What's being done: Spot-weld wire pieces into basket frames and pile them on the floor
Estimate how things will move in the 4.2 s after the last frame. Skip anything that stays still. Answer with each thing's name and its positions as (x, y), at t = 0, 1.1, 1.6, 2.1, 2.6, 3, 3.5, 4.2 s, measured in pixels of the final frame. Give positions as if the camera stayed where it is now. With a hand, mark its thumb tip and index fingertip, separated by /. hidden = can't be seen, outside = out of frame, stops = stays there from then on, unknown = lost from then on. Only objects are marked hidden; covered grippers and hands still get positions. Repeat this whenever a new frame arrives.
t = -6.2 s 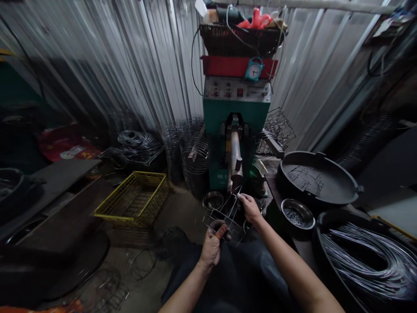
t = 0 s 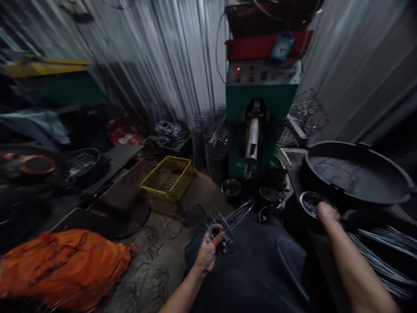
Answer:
wire basket frame with long tapered wires: (225, 224) (235, 227) (239, 212) (241, 201) (237, 200) (237, 199) (236, 199) (233, 196)
short metal wire piece: hidden (249, 203) (253, 190) (253, 180) (251, 178) hidden hidden hidden
left hand: (224, 233)/(220, 228) (233, 239)/(232, 239) (237, 220)/(236, 221) (240, 207)/(239, 207) (242, 202)/(240, 203) (241, 204)/(238, 203) (236, 200)/(234, 200) (234, 195)/(231, 196)
right hand: (316, 200)/(316, 205) (248, 202)/(250, 211) (252, 190)/(253, 197) (253, 179)/(255, 186) (252, 176)/(254, 183) (251, 207)/(248, 203) (248, 203)/(245, 202) (245, 202)/(243, 197)

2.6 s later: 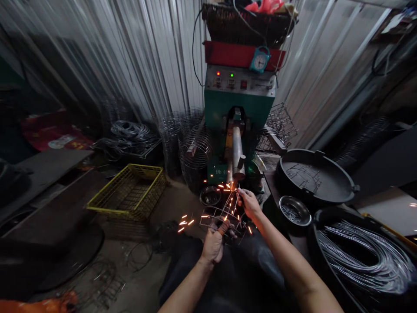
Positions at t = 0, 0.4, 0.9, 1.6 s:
left hand: (230, 221)/(226, 221) (228, 223)/(224, 221) (223, 219)/(219, 218) (220, 213)/(216, 214)
right hand: (237, 188)/(239, 195) (239, 224)/(235, 219) (235, 220)/(231, 218) (232, 219)/(229, 212)

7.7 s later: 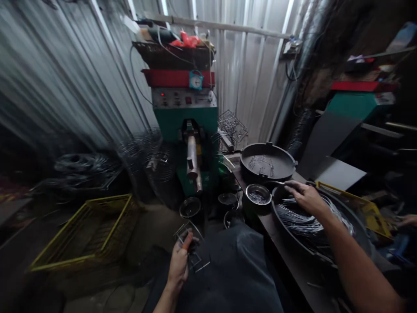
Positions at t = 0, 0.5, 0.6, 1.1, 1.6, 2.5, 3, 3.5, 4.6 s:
curved wire grid panel: (193, 246) (186, 242) (185, 243) (185, 244) (182, 246) (171, 230) (177, 225) (185, 208) (188, 203)
long bent steel wire: (287, 185) (210, 221) (209, 222) (208, 227) (202, 236) (202, 222) (203, 219) (204, 202) (205, 197)
left hand: (192, 234)/(192, 231) (168, 229)/(185, 223) (173, 229)/(184, 224) (190, 237)/(186, 230) (189, 243)/(183, 233) (191, 246)/(188, 234) (188, 226)/(183, 219) (197, 211)/(192, 204) (197, 204)/(193, 198)
right hand: (285, 188)/(281, 186) (225, 218)/(223, 216) (225, 219)/(223, 218) (225, 223)/(223, 222) (215, 232)/(214, 233) (218, 208)/(216, 207) (214, 199)/(211, 199) (211, 192)/(208, 193) (211, 186)/(208, 187)

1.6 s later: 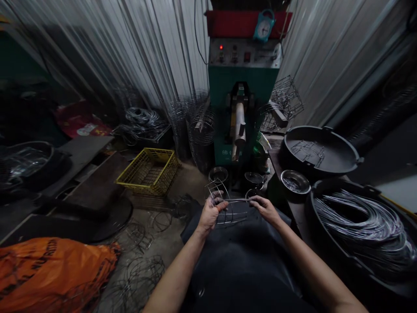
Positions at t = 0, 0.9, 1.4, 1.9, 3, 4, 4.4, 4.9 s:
curved wire grid panel: (221, 202) (214, 186) (218, 184) (225, 173) (228, 169) stops
long bent steel wire: (238, 200) (241, 189) (241, 187) (243, 173) (244, 169) (243, 167) stops
left hand: (228, 202)/(222, 193) (229, 205)/(227, 195) (228, 188)/(223, 181) (236, 178)/(231, 172) (237, 172)/(233, 167) (236, 171)/(232, 166) (236, 171)/(232, 166) (235, 165)/(232, 164)
right hand: (250, 201)/(247, 202) (260, 181)/(256, 180) (254, 172)/(251, 172) (251, 166)/(248, 166) (252, 161)/(248, 161) (251, 160)/(248, 161) (251, 163)/(249, 158) (252, 166)/(250, 166)

